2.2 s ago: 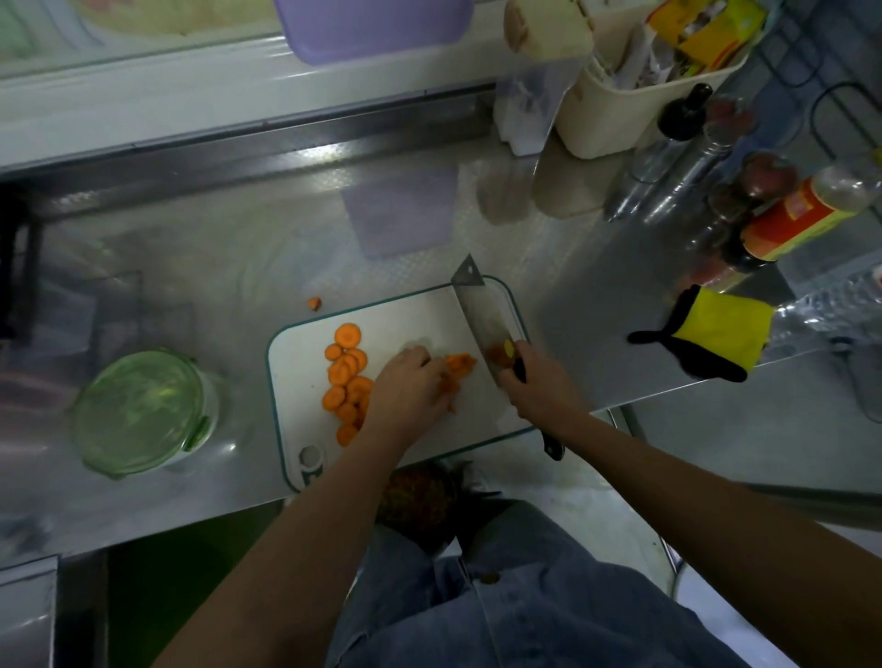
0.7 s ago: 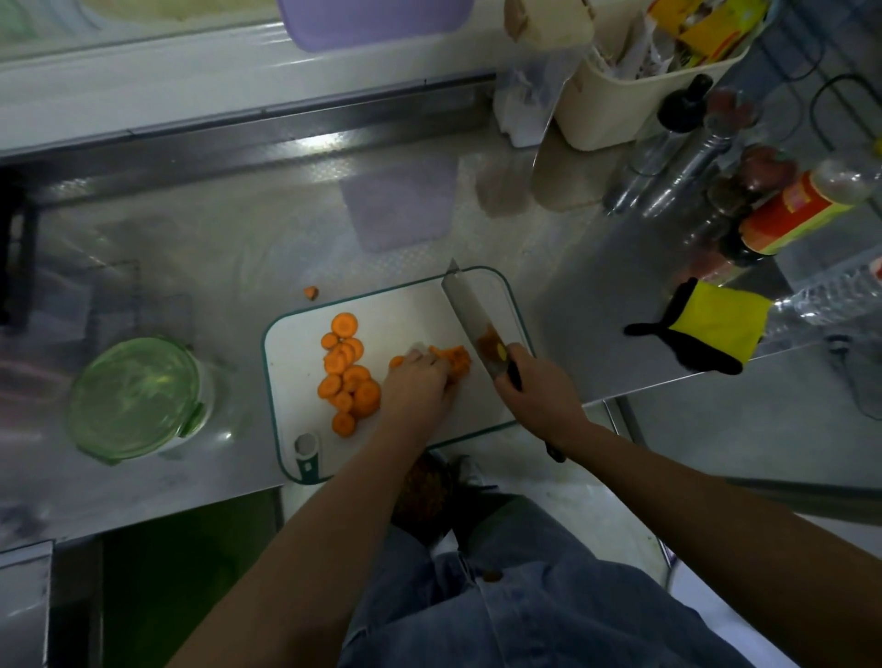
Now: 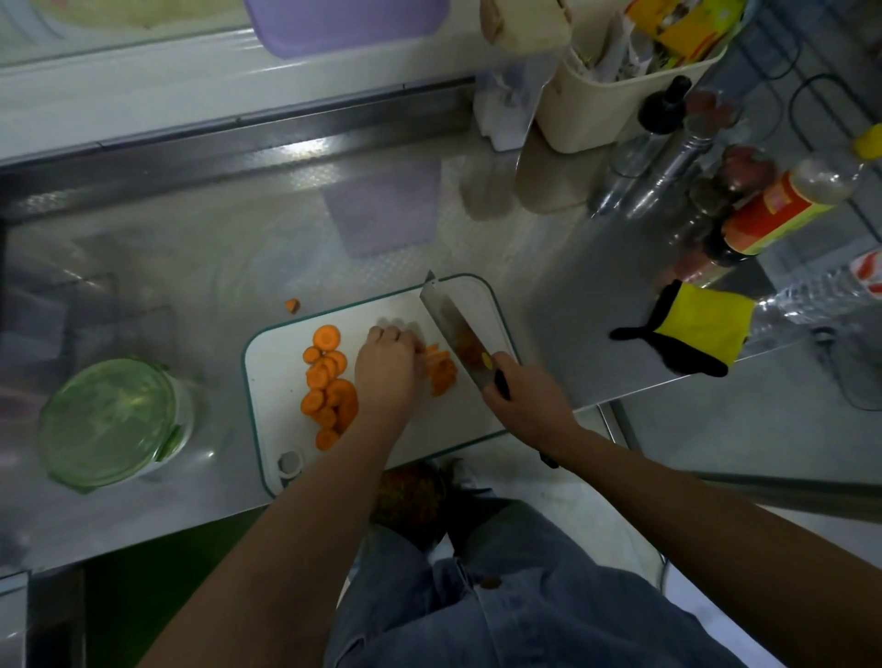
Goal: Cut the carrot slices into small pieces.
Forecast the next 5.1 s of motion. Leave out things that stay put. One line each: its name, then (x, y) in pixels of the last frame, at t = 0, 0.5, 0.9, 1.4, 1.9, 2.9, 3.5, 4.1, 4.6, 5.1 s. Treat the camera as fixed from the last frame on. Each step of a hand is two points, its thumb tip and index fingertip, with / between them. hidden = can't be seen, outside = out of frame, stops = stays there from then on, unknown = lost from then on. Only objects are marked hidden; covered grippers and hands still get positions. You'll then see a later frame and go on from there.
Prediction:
cleaver with black handle: (471, 351) (462, 360) (464, 349) (462, 352) (465, 352) (451, 360) (450, 354) (445, 360) stops
left hand: (415, 351)/(414, 348) (434, 375)/(424, 358) (454, 379)/(435, 368) (438, 389)/(428, 366) (438, 396)/(434, 380) (425, 388)/(427, 381) (429, 388)/(430, 369) (425, 383)/(425, 381) (430, 387)/(425, 380) (415, 392)/(415, 382)
right hand: (485, 381)/(495, 379) (473, 387)/(479, 373) (478, 369)/(481, 366) (477, 371)/(481, 370) (480, 372)/(485, 371) (467, 379)/(470, 370) (464, 374)/(470, 367) (458, 380)/(464, 374) stops

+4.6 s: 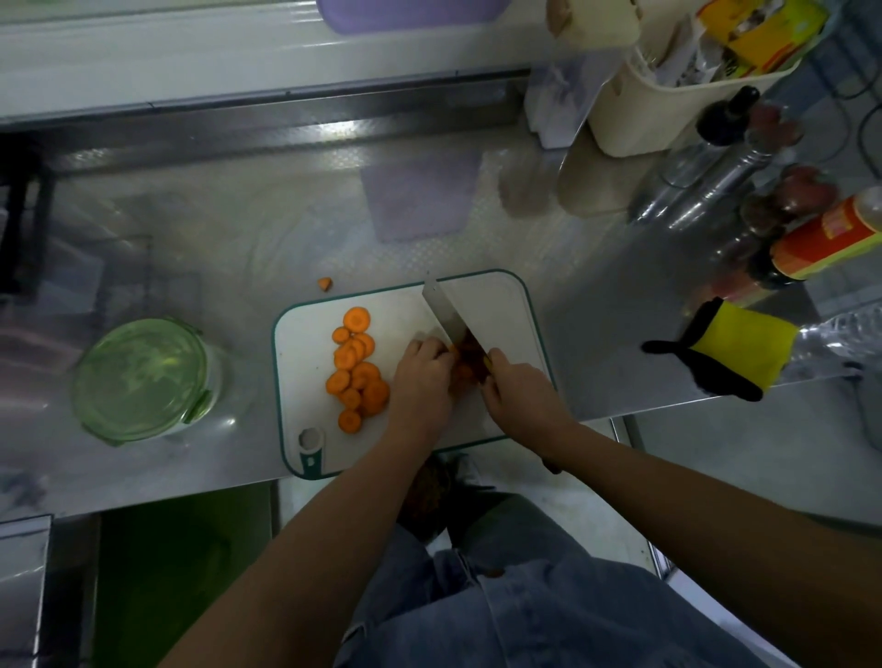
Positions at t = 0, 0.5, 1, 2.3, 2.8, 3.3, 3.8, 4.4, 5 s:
cleaver with black handle: (471, 350) (469, 355) (465, 354) (463, 342) (458, 358) (453, 357) (454, 360) (452, 358) (447, 362)
bunch of chopped carrot pieces: (466, 370) (458, 375) (457, 370) (452, 368) (452, 370) (452, 371) (453, 374) (452, 369) (455, 346)
left hand: (455, 380)/(450, 372) (439, 383)/(441, 373) (448, 386)/(441, 370) (447, 388)/(439, 390) (443, 395)/(440, 391) (444, 390)/(444, 386) (441, 389)/(439, 389) (440, 382)/(433, 390) (440, 404)/(433, 405)
right hand: (486, 375)/(490, 367) (484, 375)/(488, 368) (481, 384)/(486, 376) (476, 369)/(480, 353) (478, 386)/(479, 373) (476, 386)/(478, 373) (475, 390)/(478, 380) (474, 386)/(475, 372) (468, 391)/(471, 377)

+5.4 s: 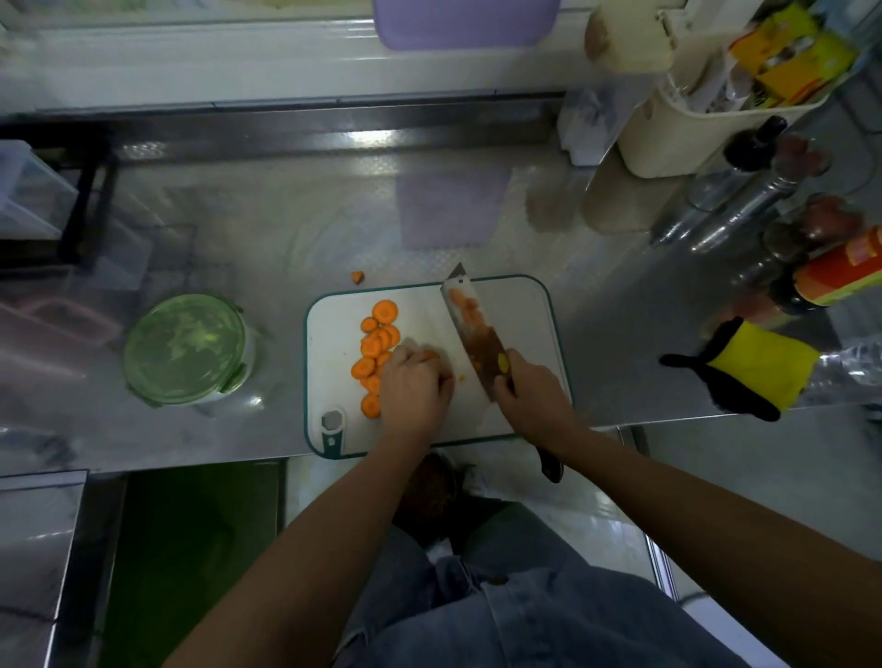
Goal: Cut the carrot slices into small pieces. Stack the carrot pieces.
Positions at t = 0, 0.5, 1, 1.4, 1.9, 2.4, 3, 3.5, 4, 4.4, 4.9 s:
cleaver with black handle: (485, 351) (479, 371) (514, 342) (554, 329) (528, 317) (471, 338) (461, 343) (494, 330) (542, 395) (533, 361) (527, 351)
bunch of chopped carrot pieces: (482, 347) (488, 352) (500, 339) (511, 328) (514, 345) (514, 328) stops
left hand: (443, 385)/(438, 390) (430, 392)/(425, 374) (436, 375)/(430, 368) (523, 355)/(508, 323) (508, 307)/(521, 333) (456, 329)/(473, 338) (448, 333)/(463, 344) (485, 324)/(497, 351) (425, 351)/(413, 346) (432, 360)/(414, 341) (420, 365)/(418, 341)
right hand: (500, 372)/(502, 363) (487, 390)/(491, 373) (514, 357)/(520, 360) (549, 350)/(543, 355) (524, 342)/(528, 346) (517, 347)/(493, 320) (497, 349)/(488, 328) (519, 362)/(512, 336) (573, 387)/(595, 404) (567, 365)/(589, 382) (557, 357)/(571, 376)

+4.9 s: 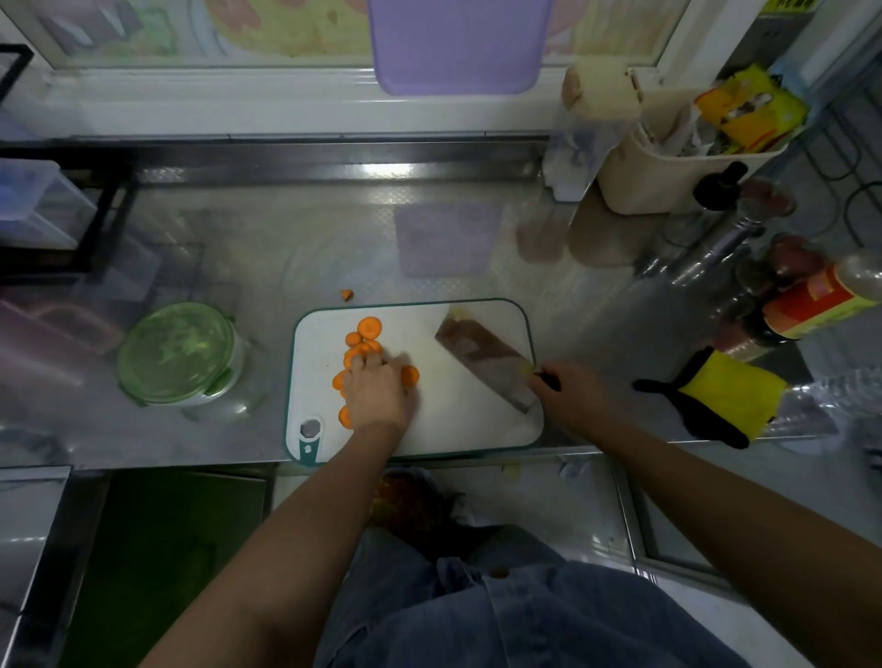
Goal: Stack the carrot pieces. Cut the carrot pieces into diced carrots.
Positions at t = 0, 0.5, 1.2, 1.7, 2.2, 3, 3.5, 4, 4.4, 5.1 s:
cleaver with black handle: (502, 369) (457, 343) (435, 351) (437, 348) (482, 349) (469, 368) (482, 364) (473, 380) stops
small stack of carrot slices: (375, 395) (375, 395) (378, 396) (385, 396) (431, 400) (456, 396) stops
left hand: (399, 378)/(399, 355) (336, 395)/(333, 389) (368, 402)/(370, 373) (379, 408)/(368, 385) (428, 401)/(419, 382) (450, 388)/(440, 389) (453, 386)/(445, 401) stops
right hand: (529, 376)/(543, 395) (465, 355)/(462, 362) (431, 376)/(432, 377) (434, 372)/(436, 372) (485, 377)/(488, 380) (479, 398)/(494, 406) (485, 375)/(492, 349) (483, 397)/(488, 387) stops

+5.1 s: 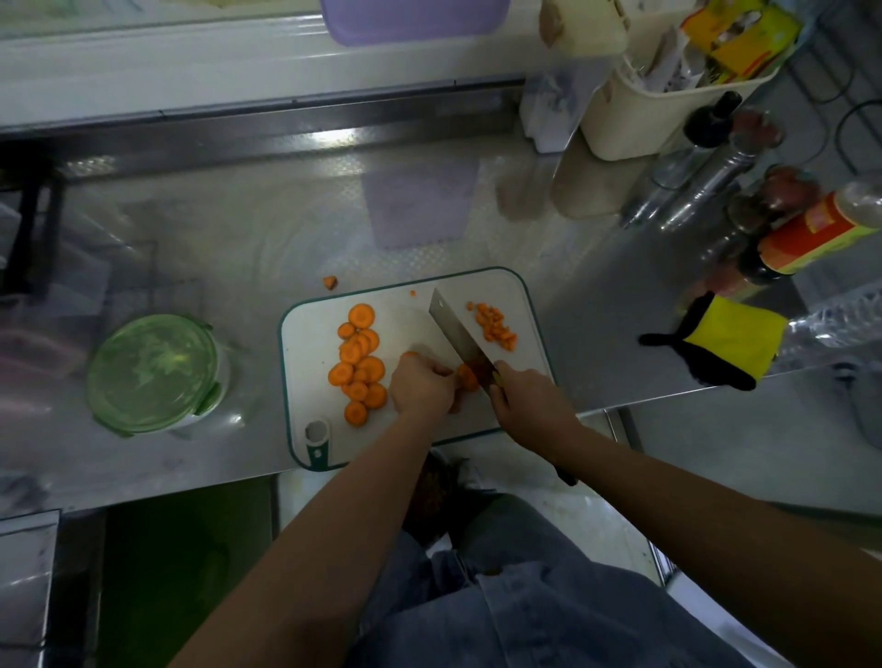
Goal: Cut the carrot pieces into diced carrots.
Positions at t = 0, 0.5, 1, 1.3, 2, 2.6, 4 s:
right hand: (490, 380)/(493, 369) (492, 363)/(495, 330) (492, 376)/(497, 372) (485, 376)/(490, 374) (481, 375)/(482, 363) (480, 374)/(486, 367) (491, 378)/(502, 380)

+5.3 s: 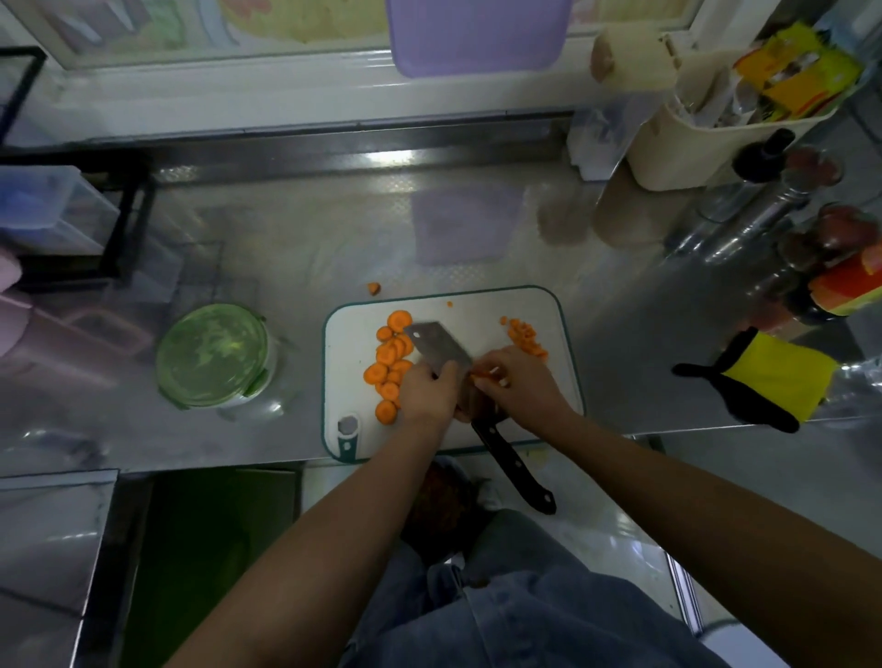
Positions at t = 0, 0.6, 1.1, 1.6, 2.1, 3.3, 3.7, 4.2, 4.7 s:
cleaver with black handle: (466, 388) (448, 380) (532, 332) (548, 341) (543, 341) (527, 358) (521, 357) (510, 365) (509, 353)
small stack of carrot slices: (484, 376) (499, 382) (499, 382) (507, 384) (507, 390) (494, 380) stops
left hand: (448, 367)/(450, 391) (427, 355)/(434, 380) (502, 347)/(495, 347) (492, 401)/(504, 369) (509, 386)/(509, 367) (489, 392)/(491, 367) (490, 380)/(487, 369) (480, 388)/(489, 381) (483, 384)/(489, 380)
right hand: (477, 377)/(471, 369) (496, 350)/(491, 343) (541, 369)/(542, 351) (561, 382)/(558, 371) (559, 376)/(555, 365) (528, 381)/(533, 386) (533, 382)/(536, 391) (521, 388)/(524, 391) (522, 379)/(524, 378)

